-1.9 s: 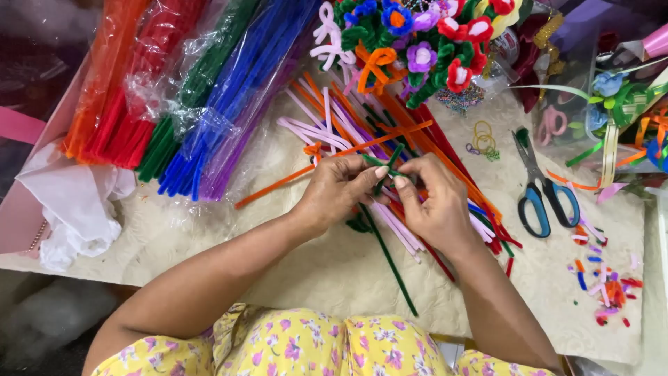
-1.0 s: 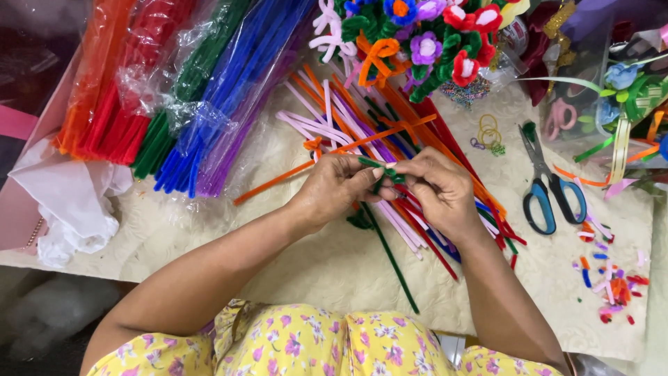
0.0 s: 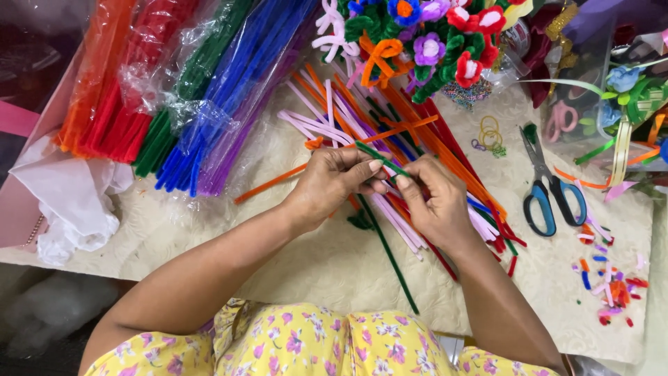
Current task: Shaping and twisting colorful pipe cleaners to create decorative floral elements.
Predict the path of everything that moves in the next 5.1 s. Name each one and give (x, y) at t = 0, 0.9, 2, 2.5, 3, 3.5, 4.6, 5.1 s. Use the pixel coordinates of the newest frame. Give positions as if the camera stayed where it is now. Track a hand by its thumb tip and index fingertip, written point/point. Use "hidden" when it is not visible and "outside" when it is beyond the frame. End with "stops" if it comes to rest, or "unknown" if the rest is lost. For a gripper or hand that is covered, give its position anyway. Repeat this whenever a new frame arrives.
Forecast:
short green pipe cleaner: (383, 162) (383, 182) (400, 192) (397, 186) (398, 175) (393, 171) (388, 187) (392, 197)
left hand: (379, 164)/(386, 165) (376, 200)/(375, 201) (401, 192)/(407, 193) (399, 197)/(404, 187) (388, 184)/(396, 185) (384, 178)/(396, 177) (385, 183)/(386, 190) (388, 198)/(388, 200)
right hand: (401, 175)/(399, 178) (385, 182)/(380, 181) (413, 169)/(407, 179) (407, 168)/(402, 174) (407, 167)/(402, 172) (401, 167)/(402, 174) (400, 192)/(394, 188) (403, 198)/(397, 190)

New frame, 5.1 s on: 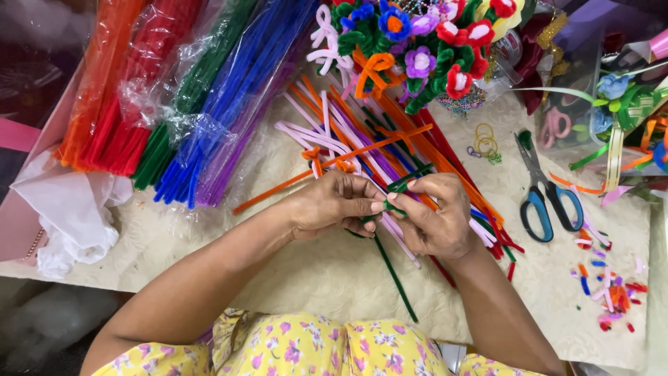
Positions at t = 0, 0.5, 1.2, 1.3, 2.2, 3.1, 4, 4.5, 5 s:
short green pipe cleaner: (387, 207) (387, 211) (389, 189) (388, 185) (389, 190) (381, 193) (381, 195) (381, 197) (389, 214)
left hand: (383, 208)/(384, 209) (382, 214)/(385, 211) (382, 206)/(377, 200) (380, 204)/(370, 201) (381, 197)/(399, 171) (372, 193)/(390, 178) (375, 189)/(374, 190) (375, 191)/(369, 195) (380, 203)/(377, 207)
right hand: (398, 208)/(392, 200) (389, 215)/(393, 204) (388, 195)/(395, 201) (389, 192)/(394, 199) (393, 191)/(399, 197) (387, 190)/(394, 199) (377, 210)/(383, 205) (378, 208)/(387, 211) (403, 219)/(412, 227)

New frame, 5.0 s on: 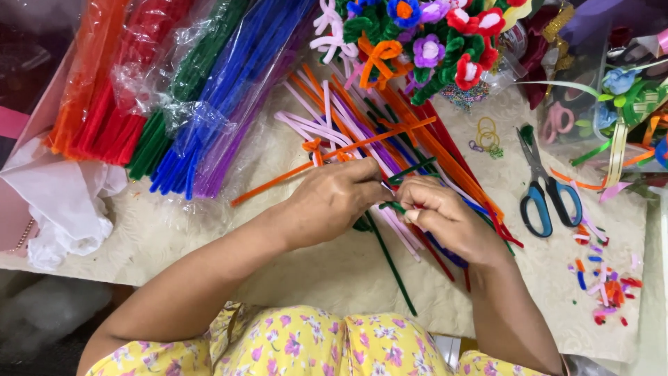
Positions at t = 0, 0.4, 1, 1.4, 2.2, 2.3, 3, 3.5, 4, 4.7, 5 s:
short green pipe cleaner: (392, 207) (396, 206) (391, 197) (393, 192) (392, 181) (391, 181) (384, 186) stops
left hand: (384, 195)/(381, 199) (384, 203)/(379, 200) (385, 197)/(380, 197) (384, 190)/(392, 187) (393, 184)/(393, 169) (392, 185)/(392, 165) (383, 174)/(384, 169) (390, 178)/(389, 177) (384, 177)/(382, 177) (383, 185)/(385, 181) (382, 187)/(382, 184)
right hand: (406, 212)/(414, 219) (403, 214)/(405, 225) (392, 206)/(393, 198) (401, 191)/(400, 202) (397, 182)/(384, 193) (397, 182)/(386, 193) (387, 183)/(383, 192) (392, 182)/(375, 181) (386, 194)/(381, 190) stops

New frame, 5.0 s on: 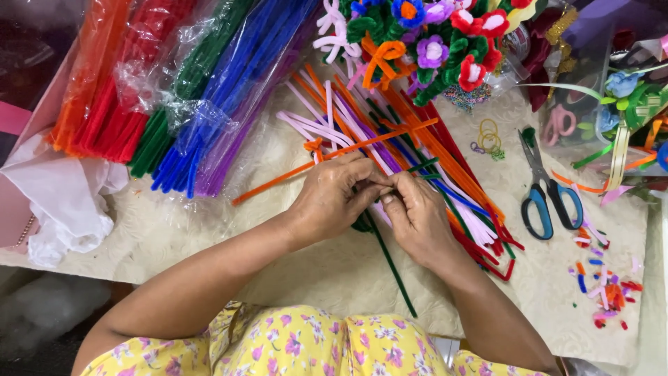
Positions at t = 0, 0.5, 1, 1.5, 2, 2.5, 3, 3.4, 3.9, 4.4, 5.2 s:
short green pipe cleaner: (382, 190) (392, 193) (386, 187) (390, 186) (388, 187) (384, 182) (382, 178) (384, 177) (388, 186) (389, 183) (379, 167)
left hand: (383, 187)/(383, 184) (382, 187)/(384, 183) (395, 182)/(395, 175) (390, 178)/(396, 165) (385, 175)/(389, 173) (380, 172)/(382, 164) (380, 167)/(382, 158) (382, 169)/(384, 164) (392, 176)/(383, 176) (388, 164)/(385, 173) (380, 175)/(383, 159)
right hand: (388, 195)/(381, 189) (387, 198)/(377, 191) (392, 190)/(381, 190) (392, 191)/(386, 212) (391, 192)/(395, 216) (387, 190)/(390, 185) (387, 187)/(388, 195) (382, 187)/(381, 192) (397, 185)/(385, 195) (397, 184)/(394, 205) (380, 182)/(387, 168)

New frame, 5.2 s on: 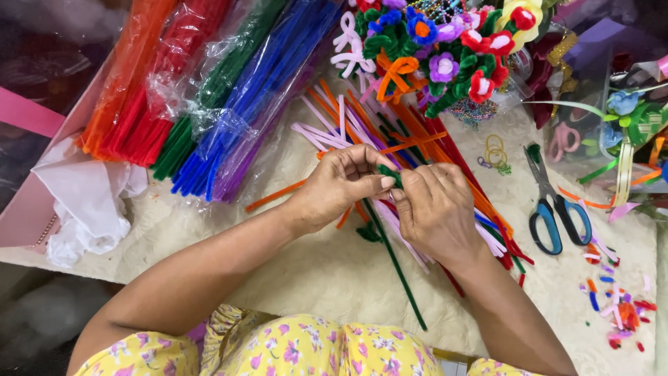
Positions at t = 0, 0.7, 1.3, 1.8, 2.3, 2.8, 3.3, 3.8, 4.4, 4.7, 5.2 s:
left hand: (392, 183)/(395, 168) (390, 176)/(391, 167) (401, 193)/(402, 170) (399, 184)/(399, 171) (382, 165)/(383, 159) (381, 166)/(380, 159) (384, 175)/(384, 168) (391, 185)/(393, 176) (386, 183)/(389, 180) (384, 183)/(387, 177) (390, 181)/(390, 175)
right hand: (392, 190)/(398, 177) (404, 181)/(402, 170) (415, 182)/(408, 185) (402, 186)/(399, 184) (413, 176)/(407, 166) (401, 182)/(392, 162) (389, 186)/(386, 157) (398, 185)/(394, 185) (398, 184)/(399, 195) (395, 185)/(395, 192) (383, 196)/(390, 174)

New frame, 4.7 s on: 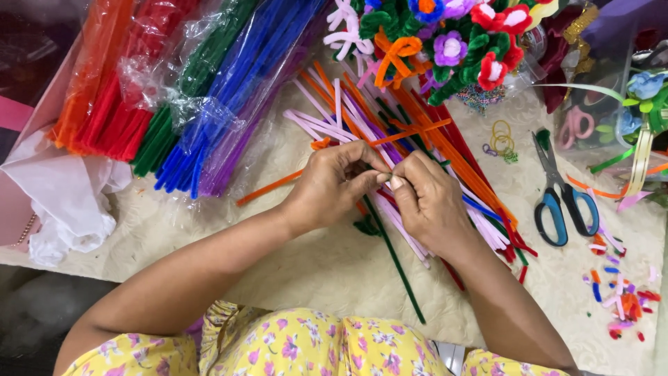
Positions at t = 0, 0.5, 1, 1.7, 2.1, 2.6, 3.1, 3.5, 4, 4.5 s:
short green pipe cleaner: (388, 180) (390, 176) (389, 179) (381, 182) (395, 170) (402, 178) (399, 188) (401, 189) (397, 190) (369, 181)
left hand: (384, 176)/(387, 169) (390, 174)/(390, 167) (392, 177)/(393, 172) (380, 187)/(385, 172) (397, 183)/(398, 165) (395, 189)/(399, 183) (388, 194)/(391, 189) (395, 192)/(395, 188) (387, 194)/(389, 188) (365, 191)/(346, 178)
right hand: (396, 178)/(396, 185) (383, 190)/(390, 165) (385, 183)/(395, 176) (396, 184)/(394, 196) (410, 175)/(406, 184) (404, 185)/(398, 158) (402, 188)/(407, 193) (408, 182)/(409, 197) (406, 180)/(406, 194) (386, 220)/(386, 218)

